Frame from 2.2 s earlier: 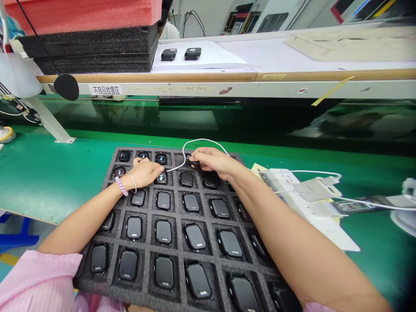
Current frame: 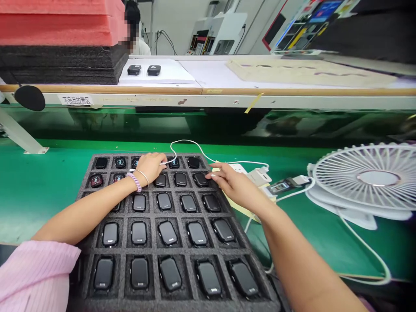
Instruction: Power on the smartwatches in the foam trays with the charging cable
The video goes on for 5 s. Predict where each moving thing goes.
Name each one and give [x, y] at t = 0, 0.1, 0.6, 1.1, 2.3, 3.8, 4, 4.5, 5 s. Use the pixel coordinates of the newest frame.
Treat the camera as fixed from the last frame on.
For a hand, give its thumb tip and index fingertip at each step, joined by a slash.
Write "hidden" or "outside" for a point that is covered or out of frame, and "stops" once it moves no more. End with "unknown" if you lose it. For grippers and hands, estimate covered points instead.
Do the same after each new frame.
white charging cable: [172, 145] [174, 145] [175, 150] [174, 149] [174, 149] [162, 137] [154, 139] [139, 180] [140, 173]
white charging cable: [286, 197] [289, 197] [287, 192] [285, 190] [284, 193] [278, 194] [267, 193] [261, 199] [264, 193]
left hand: [163, 164]/[164, 165] [159, 164]/[160, 166] [163, 186]/[164, 182] [161, 179]/[164, 174] [161, 172]/[161, 177] [141, 133]/[136, 138] [121, 137]/[115, 142] [94, 204]/[93, 208] [92, 205]/[97, 194]
right hand: [212, 175]/[206, 170] [211, 178]/[206, 178] [214, 180]/[204, 177] [211, 176]/[205, 177] [209, 176]/[203, 177] [199, 175]/[195, 177] [191, 182]/[187, 184] [188, 175]/[185, 178] [187, 176]/[182, 178]

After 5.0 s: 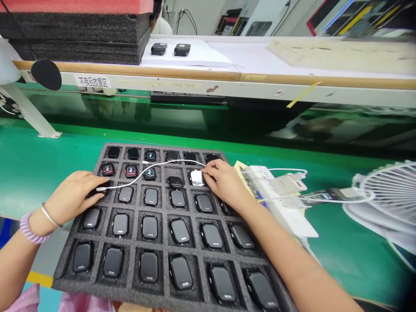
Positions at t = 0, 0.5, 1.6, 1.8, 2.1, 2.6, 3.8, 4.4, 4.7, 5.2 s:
white charging cable: [153, 166] [157, 167] [157, 167] [159, 166] [159, 167] [161, 162] [165, 156] stops
white charging cable: [299, 201] [278, 204] [274, 201] [277, 201] [269, 203] [279, 200] [326, 219] [334, 217] [327, 218] [328, 215]
left hand: [103, 193]/[108, 182] [105, 180]/[107, 189] [106, 182]/[104, 189] [106, 181]/[103, 189] [105, 182]/[104, 190] [126, 200]/[126, 201] [131, 184]/[127, 191] stops
right hand: [204, 173]/[197, 174] [204, 175]/[199, 176] [204, 174]/[201, 177] [204, 174]/[201, 176] [203, 176]/[201, 177] [210, 169]/[206, 171] [240, 203]/[232, 202] [240, 201]/[233, 201] [242, 201]/[236, 201] [250, 191]/[247, 190]

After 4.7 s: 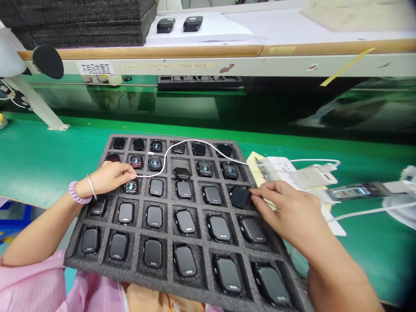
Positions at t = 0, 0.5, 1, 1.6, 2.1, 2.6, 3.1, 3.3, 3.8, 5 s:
white charging cable: [171, 146] [174, 145] [164, 146] [178, 148] [180, 142] [178, 141] [176, 143] stops
white charging cable: [358, 213] [360, 210] [343, 216] [335, 219] [338, 213] [340, 211] [293, 210] [292, 209] [290, 208] [273, 226]
left hand: [136, 175]/[132, 180] [135, 174]/[131, 180] [138, 174]/[137, 176] [155, 193]/[158, 184] [155, 175]/[157, 180] [157, 176]/[157, 183] [157, 176]/[154, 186] stops
right hand: [255, 193]/[247, 193] [265, 183]/[261, 182] [248, 190]/[241, 187] [227, 199]/[218, 195] [228, 187]/[219, 190] [236, 178]/[231, 182] [198, 191]/[190, 193] [198, 187]/[192, 191] stops

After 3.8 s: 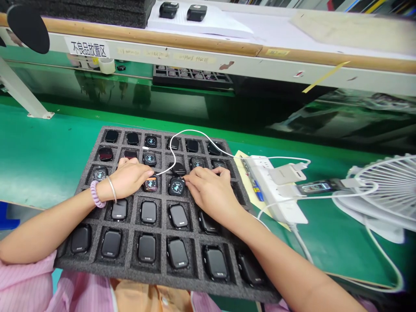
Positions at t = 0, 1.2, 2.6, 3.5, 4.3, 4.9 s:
white charging cable: [174, 137] [174, 136] [205, 118] stops
white charging cable: [276, 202] [261, 218] [210, 191] stops
black smartwatch: [178, 169] [178, 169] [180, 168] [201, 135] [200, 140] [196, 131]
black smartwatch: hidden hidden [228, 190] [224, 155] [214, 165] [214, 163]
left hand: [151, 172]/[147, 183] [151, 173]/[146, 183] [172, 172]/[185, 169] [198, 144]/[195, 148] [197, 148]/[197, 151] [195, 140]/[196, 141]
right hand: [188, 179]/[183, 183] [188, 181]/[182, 185] [223, 191]/[225, 187] [227, 157]/[211, 155] [206, 171]/[211, 160] [207, 170]/[211, 161]

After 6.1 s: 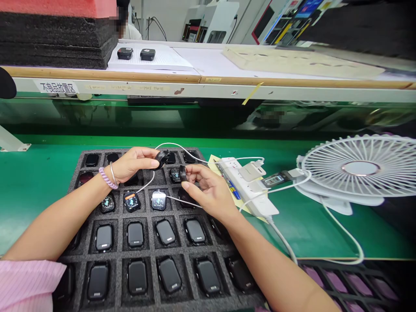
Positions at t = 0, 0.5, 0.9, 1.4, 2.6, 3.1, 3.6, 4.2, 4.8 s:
black smartwatch: [161, 158] [162, 160] [164, 161] [167, 171] [164, 181] [165, 160] [163, 178] stops
black smartwatch: [183, 172] [182, 174] [182, 173] hidden hidden hidden [208, 193] hidden hidden
black smartwatch: [186, 197] [186, 197] [186, 197] [186, 197] [185, 195] [183, 196] [228, 169] [187, 180] [188, 177]
left hand: [165, 165]/[167, 164] [166, 167]/[167, 166] [166, 170]/[169, 166] [169, 178]/[170, 172] [155, 181]/[170, 183] [166, 167]/[172, 157] [159, 181]/[172, 176] [155, 180]/[170, 169] [167, 185]/[166, 169]
right hand: [183, 182]/[182, 171] [182, 182]/[182, 172] [182, 182]/[182, 172] [191, 181]/[188, 164] [181, 198]/[189, 190] [181, 201]/[182, 194] [233, 173]/[217, 166] [183, 188]/[184, 179] [186, 186]/[187, 178]

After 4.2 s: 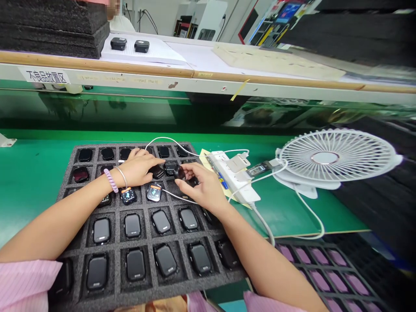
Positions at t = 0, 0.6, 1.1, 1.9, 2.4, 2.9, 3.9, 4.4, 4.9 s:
white charging cable: [185, 200] [185, 200] [185, 200] [185, 200] [185, 200] [185, 200] [185, 200] [185, 200] [237, 199]
black smartwatch: [157, 171] [156, 170] [155, 170] [156, 172] [156, 172] [156, 172] [155, 169] [155, 171] [126, 174]
black smartwatch: hidden hidden hidden hidden hidden hidden [203, 181] [200, 188] [199, 189]
black smartwatch: [181, 172] [182, 170] [181, 172] [180, 175] [181, 175] [174, 182] [180, 190] stops
left hand: [150, 173]/[164, 163] [162, 178]/[161, 163] [164, 175]/[160, 167] [144, 156]/[144, 151] [143, 156]/[144, 151] [144, 157]/[144, 152] [164, 171]/[156, 164] [158, 178]/[153, 169] [132, 190]/[123, 187]
right hand: [178, 179]/[178, 172] [180, 177]/[181, 170] [179, 179]/[179, 171] [177, 181]/[178, 175] [178, 181]/[178, 173] [177, 179]/[180, 178] [194, 181]/[202, 177] [206, 193]/[196, 190] [164, 190]/[162, 189]

